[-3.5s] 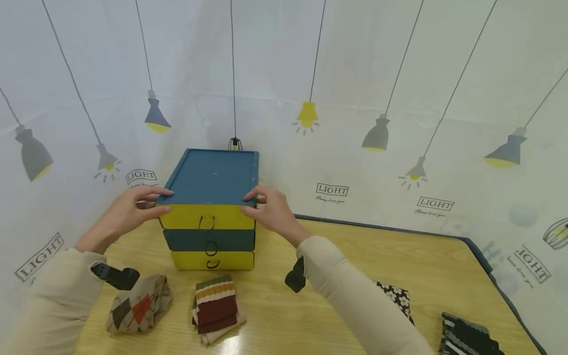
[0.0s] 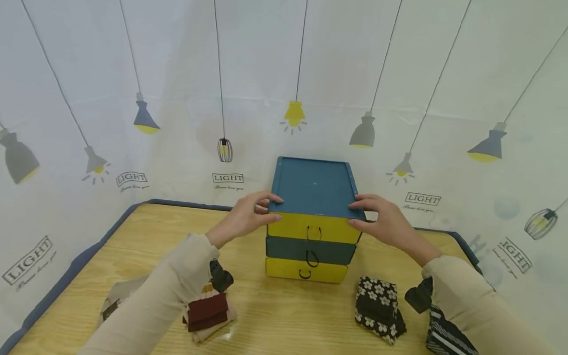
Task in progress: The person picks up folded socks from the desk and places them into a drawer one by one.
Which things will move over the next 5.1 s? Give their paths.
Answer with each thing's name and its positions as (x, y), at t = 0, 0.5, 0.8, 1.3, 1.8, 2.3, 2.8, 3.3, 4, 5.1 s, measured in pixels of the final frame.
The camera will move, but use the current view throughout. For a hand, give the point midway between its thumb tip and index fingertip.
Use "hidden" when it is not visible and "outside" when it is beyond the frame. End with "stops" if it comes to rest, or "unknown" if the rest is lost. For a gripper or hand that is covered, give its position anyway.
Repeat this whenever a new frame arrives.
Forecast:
yellow drawer with loop handle: (313, 229) (314, 227) (314, 227) (314, 227) (314, 227) (315, 227) (314, 228) (314, 229) (315, 238) (319, 263)
left hand: (283, 208) (282, 207) (285, 207) (306, 239) (317, 236) (318, 238) (317, 239) (317, 240) (318, 258) (322, 309)

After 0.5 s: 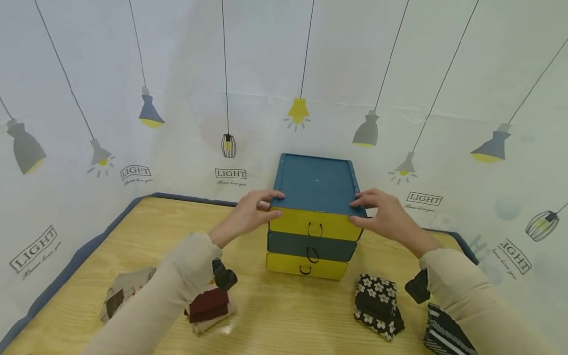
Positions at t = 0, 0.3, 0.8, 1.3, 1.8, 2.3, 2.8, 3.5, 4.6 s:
yellow drawer with loop handle: (315, 225) (315, 225) (315, 225) (315, 225) (316, 224) (316, 225) (316, 226) (317, 235) (320, 260)
left hand: (285, 204) (287, 203) (308, 235) (319, 232) (320, 235) (319, 236) (318, 237) (320, 254) (323, 304)

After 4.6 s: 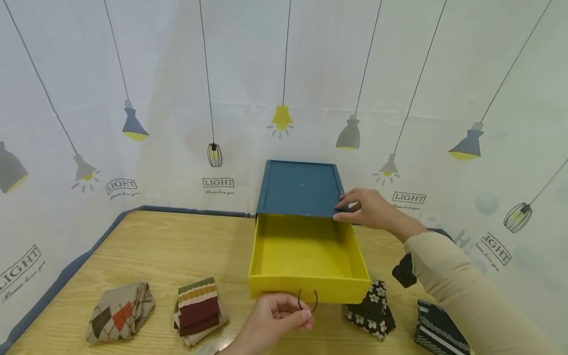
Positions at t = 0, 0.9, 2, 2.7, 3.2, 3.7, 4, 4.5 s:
beige argyle socks: (121, 313) (121, 313) (121, 313) (122, 314) (124, 314) (127, 292) (145, 279) (176, 241)
left hand: (310, 306) (281, 313) (144, 270) (139, 288) (135, 286) (140, 262) (158, 247) (188, 212)

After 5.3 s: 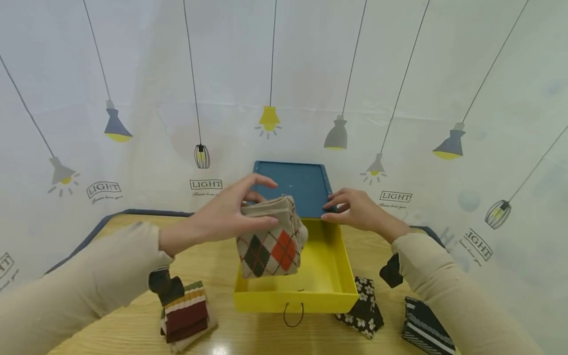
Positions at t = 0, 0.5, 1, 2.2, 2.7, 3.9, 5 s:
beige argyle socks: (272, 238) (296, 247) (306, 255) (314, 263) stops
left hand: (279, 203) (309, 220) (319, 231) (317, 235) (304, 232) (211, 249) (195, 280)

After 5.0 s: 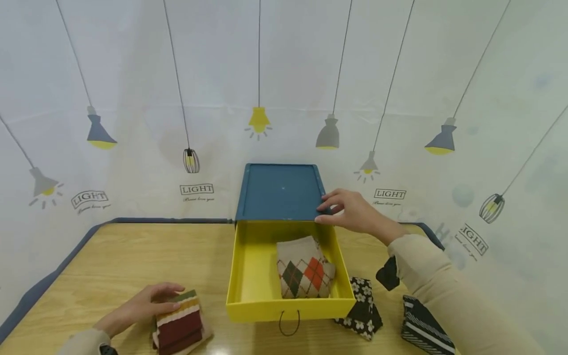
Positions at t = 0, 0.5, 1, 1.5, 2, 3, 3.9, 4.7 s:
maroon socks with colorful stripes: (180, 323) (179, 322) (177, 324) (181, 319) (175, 265) (267, 233) (277, 261) (268, 263)
left hand: (188, 289) (188, 294) (184, 299) (186, 289) (176, 240) (265, 204) (282, 235) (274, 236)

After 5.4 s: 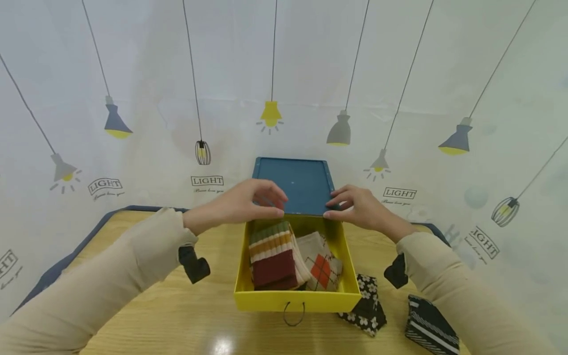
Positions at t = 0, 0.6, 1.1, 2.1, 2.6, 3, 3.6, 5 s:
yellow drawer with loop handle: (296, 270) (296, 270) (296, 270) (296, 269) (296, 269) (294, 264) (293, 257) (292, 245)
left hand: (285, 207) (265, 229) (284, 307) (293, 320) (299, 316) (298, 307) (297, 289) (295, 266)

